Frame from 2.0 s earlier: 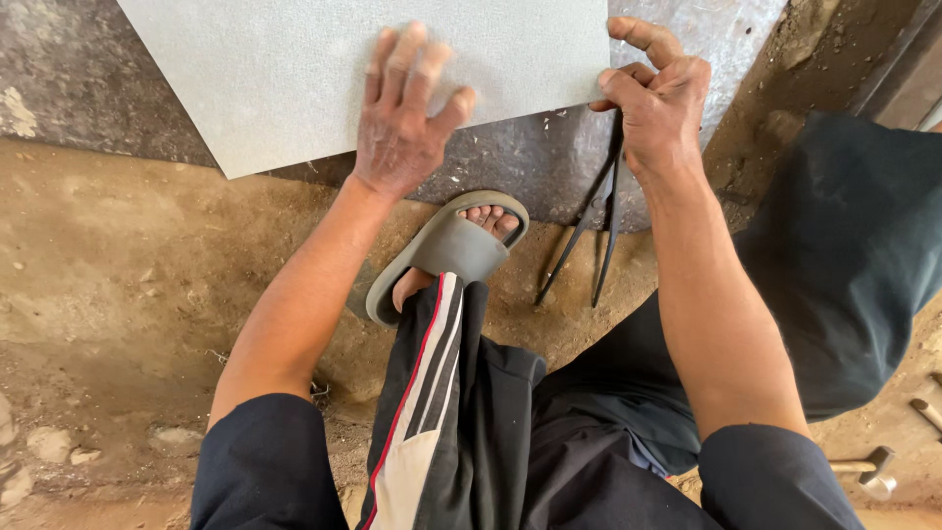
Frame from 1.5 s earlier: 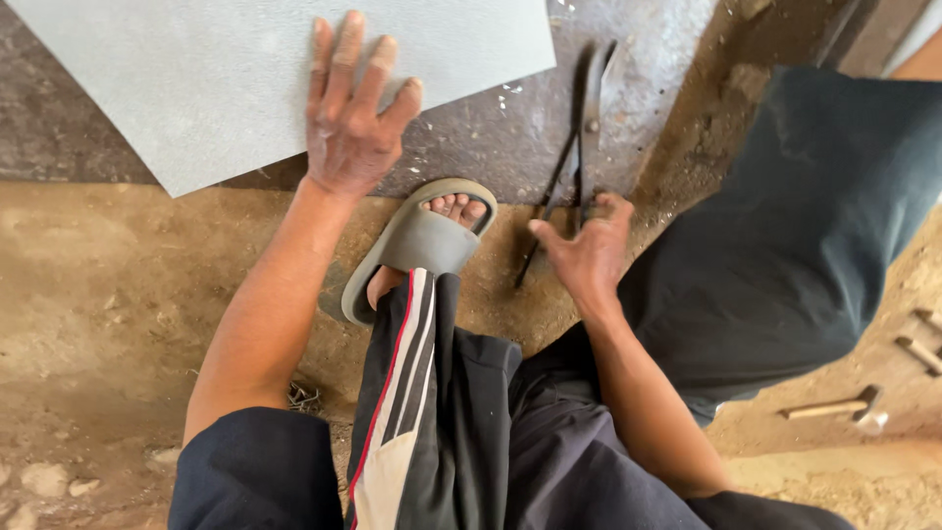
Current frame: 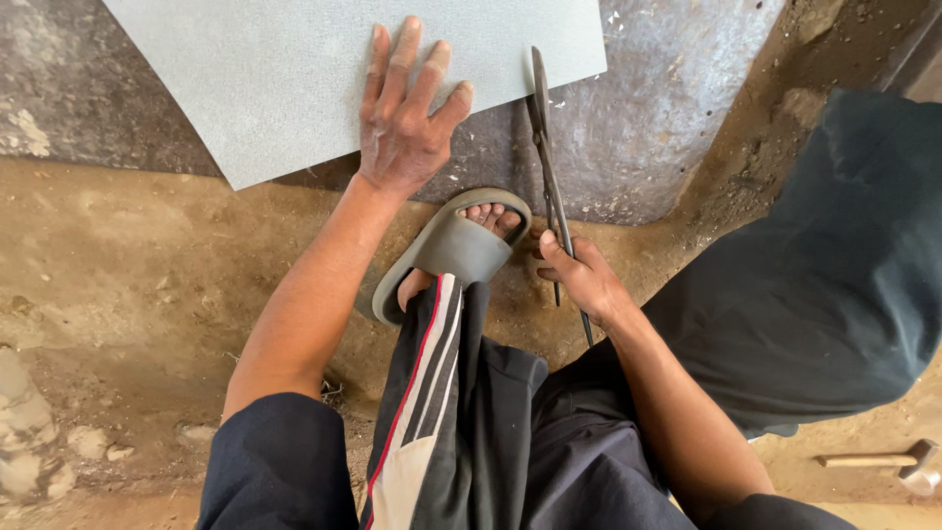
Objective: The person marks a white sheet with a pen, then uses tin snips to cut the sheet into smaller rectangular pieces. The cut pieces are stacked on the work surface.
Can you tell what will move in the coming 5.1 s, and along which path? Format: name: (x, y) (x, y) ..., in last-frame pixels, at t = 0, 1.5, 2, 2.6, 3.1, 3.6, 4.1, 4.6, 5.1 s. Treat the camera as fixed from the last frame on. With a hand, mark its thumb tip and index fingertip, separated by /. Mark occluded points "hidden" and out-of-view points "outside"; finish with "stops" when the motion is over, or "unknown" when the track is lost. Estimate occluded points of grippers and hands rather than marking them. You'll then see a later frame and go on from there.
black tin snips: (549, 177) (562, 195) (579, 171) (599, 165) (589, 164) (595, 183) (605, 159) (597, 153) (603, 148)
large pale metal sheet: (353, 62) (348, 57) (353, 76) (347, 68) (348, 63) (390, 47) (392, 47) (398, 42) (403, 40)
left hand: (453, 88)/(465, 90) (450, 94)/(462, 97) (447, 107)/(454, 109) (443, 105)/(458, 109) (442, 107)/(453, 112) (544, 83)/(549, 84) stops
right hand: (547, 234)/(539, 246) (572, 258)/(556, 257) (609, 218)/(600, 221) (626, 207)/(663, 225) (605, 207)/(632, 208) (565, 245)/(544, 236) (575, 200)/(545, 207) (561, 191)/(542, 218) (567, 184)/(552, 218)

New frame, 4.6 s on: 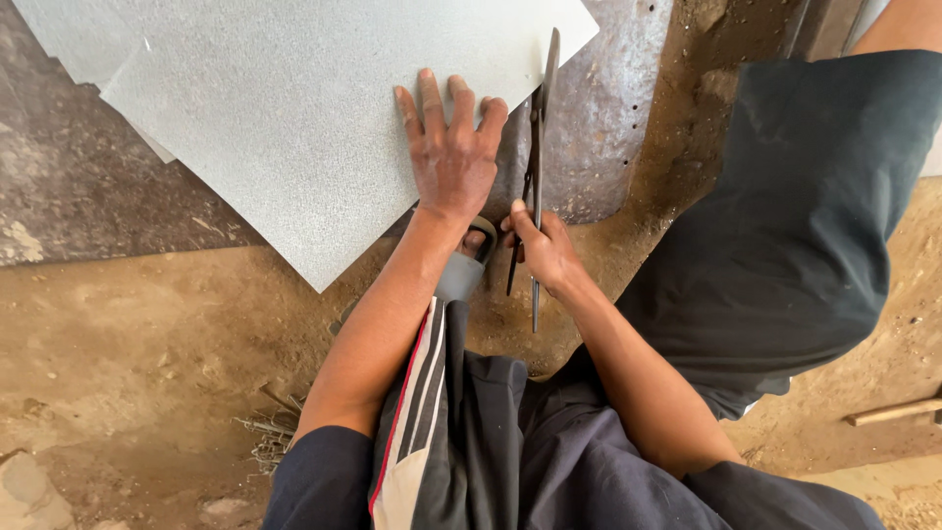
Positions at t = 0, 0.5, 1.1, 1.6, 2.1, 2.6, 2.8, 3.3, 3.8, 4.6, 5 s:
black tin snips: (537, 162) (539, 156) (565, 200) (543, 197) (543, 197) (543, 197) (543, 197) (543, 197) (543, 197) (559, 169) (490, 225)
large pale metal sheet: (339, 100) (341, 98) (345, 92) (300, 85) (305, 103) (348, 98) (357, 80) (372, 87) (378, 98) (371, 97) (392, 97)
left hand: (476, 110)/(484, 104) (473, 115)/(483, 105) (464, 124)/(482, 113) (430, 127)/(444, 125) (430, 130)/(445, 121) (241, 232)/(192, 229) (279, 228)/(269, 243) (313, 188)/(295, 178) (347, 189)/(264, 178) (343, 186)/(263, 178) (286, 169)/(278, 166)
right hand: (518, 203)/(508, 231) (520, 195)/(516, 229) (538, 246)/(515, 259) (539, 172)/(556, 202) (501, 137)/(497, 140) (496, 100)/(493, 115) (509, 50)/(527, 57) (458, 46)/(468, 26) (550, 111)/(548, 90) (565, 220)/(581, 216) (553, 234)/(583, 240)

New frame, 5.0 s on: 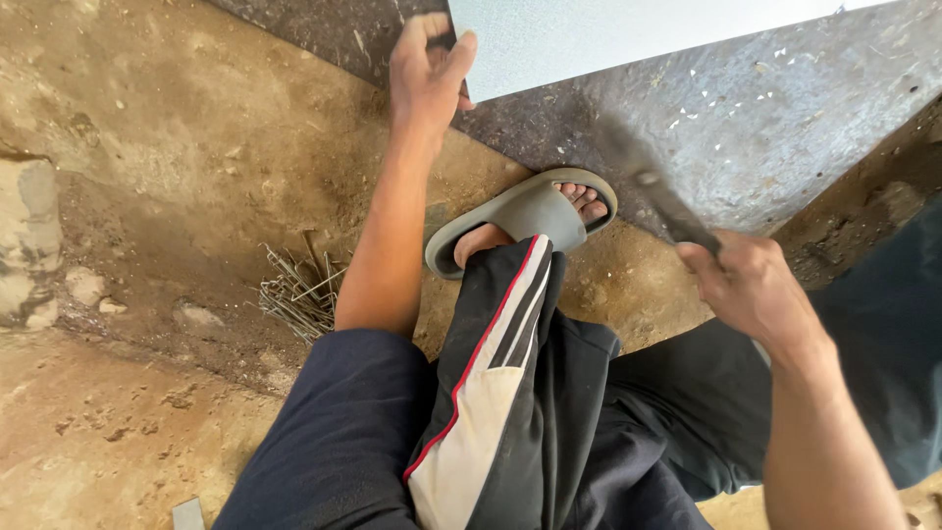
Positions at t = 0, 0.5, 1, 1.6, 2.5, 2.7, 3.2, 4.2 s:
black tin snips: (670, 209) (607, 136) (598, 132) (600, 142) (596, 141) (626, 183) (635, 216) (629, 200)
large pale metal sheet: (618, 29) (624, 27) (623, 31) (626, 28) (642, 12) outside (645, 21) (604, 58)
left hand: (473, 39)/(461, 31) (490, 33)/(462, 44) (486, 31)/(466, 43) (480, 30)/(464, 19) (480, 29)/(460, 41) (483, 30)/(460, 37) (514, 101)/(454, 31) (556, 85)/(552, 71)
right hand: (684, 250)/(703, 270) (644, 164)/(697, 200) (671, 158)/(671, 175) (656, 158)/(672, 187) (638, 172)/(680, 197) (670, 248)/(663, 209) (659, 274)/(674, 303) (629, 281)/(616, 266)

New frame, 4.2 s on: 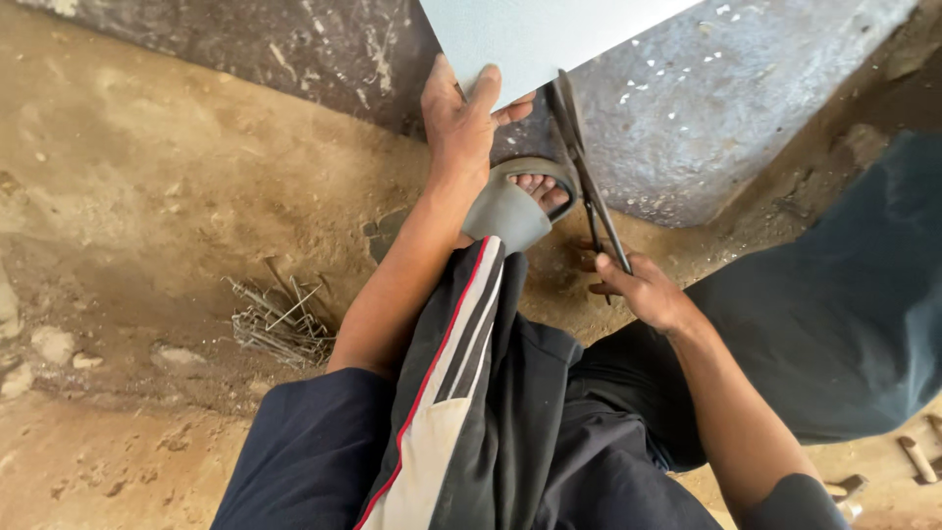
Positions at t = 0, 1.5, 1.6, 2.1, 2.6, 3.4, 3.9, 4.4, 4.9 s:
black tin snips: (586, 180) (580, 161) (579, 161) (575, 159) (604, 167) (620, 132) (621, 132) (621, 192) (646, 192)
large pale metal sheet: (537, 32) (545, 21) (544, 21) (544, 25) (543, 26) (545, 31) (532, 33) (546, 42) outside
left hand: (491, 69)/(485, 53) (498, 69)/(491, 49) (499, 68)/(492, 48) (495, 70)/(490, 52) (480, 78)/(479, 59) (480, 79)/(475, 59) (480, 85)/(473, 65) (525, 98)/(528, 84) (586, 100)/(587, 75)
right hand: (601, 259)/(588, 244) (590, 227)/(594, 222) (588, 227)/(595, 226) (580, 223)/(588, 208) (636, 238)/(630, 225) (657, 174)/(668, 175) (653, 180)/(674, 142) (621, 275)/(607, 261) (573, 246)/(565, 223)

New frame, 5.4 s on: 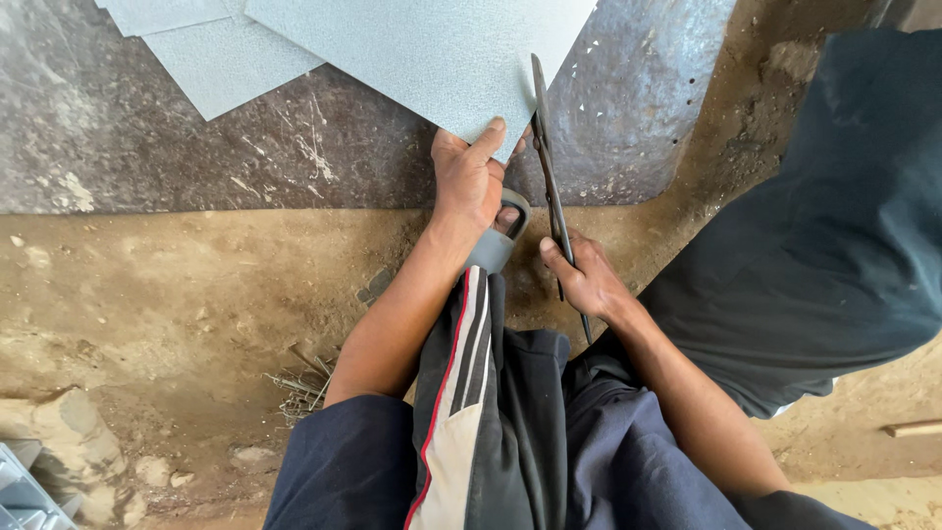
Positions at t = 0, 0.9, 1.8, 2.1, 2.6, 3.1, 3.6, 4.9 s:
black tin snips: (551, 184) (599, 206) (579, 184) stops
large pale metal sheet: (442, 52) (437, 55) outside outside (479, 20) (482, 58) (493, 32) outside
left hand: (501, 123)/(496, 104) (488, 125)/(480, 97) (409, 57)/(349, 20) (378, 1)/outside outside/(308, 3) (452, 57)/outside (398, 117)/(370, 87) (302, 80)/(283, 48)
right hand: (543, 242)/(556, 259) (590, 261)/(566, 254) (525, 122)/(528, 138) (525, 116)/(518, 121) (544, 142)/(551, 149) (572, 122)/(594, 83) (582, 76)/(596, 72) (580, 88)/(574, 109)

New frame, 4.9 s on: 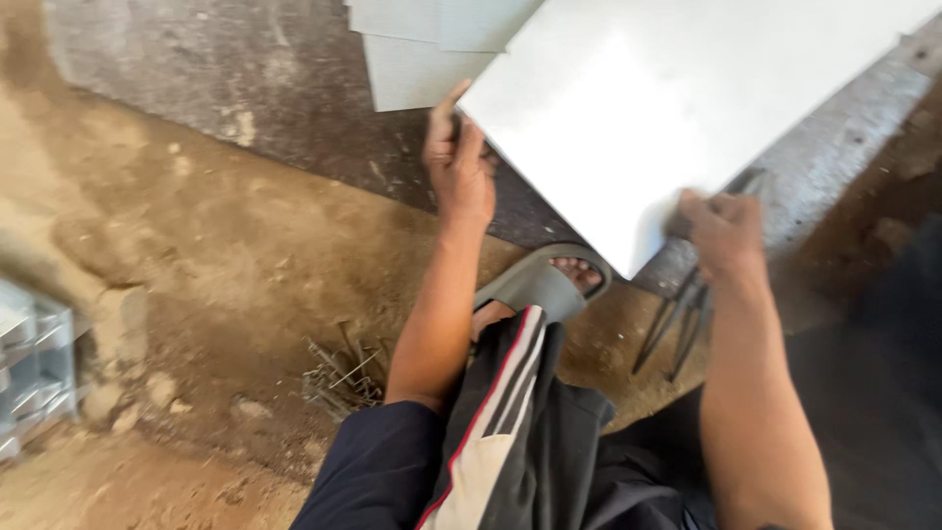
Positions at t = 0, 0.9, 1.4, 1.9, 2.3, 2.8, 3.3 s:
large pale metal sheet: (662, 96) (620, 159) (617, 155) (648, 75) (698, 47) outside outside
pair of pale metal sheets: hidden (485, 125) (485, 125) (485, 125) (485, 125) (485, 125) (678, 82)
left hand: (474, 116)/(468, 87) (569, 142)/(542, 131) (564, 154)/(569, 157) (590, 154)/(590, 118) (593, 178)/(608, 139) (572, 172)/(540, 126) (589, 135)/(554, 115)
right hand: (692, 201)/(679, 216) (670, 212)/(688, 203) (657, 213)/(692, 220) (575, 199)/(594, 168) (630, 171)/(632, 129) (921, 219)/(903, 180) (874, 214)/(885, 200)

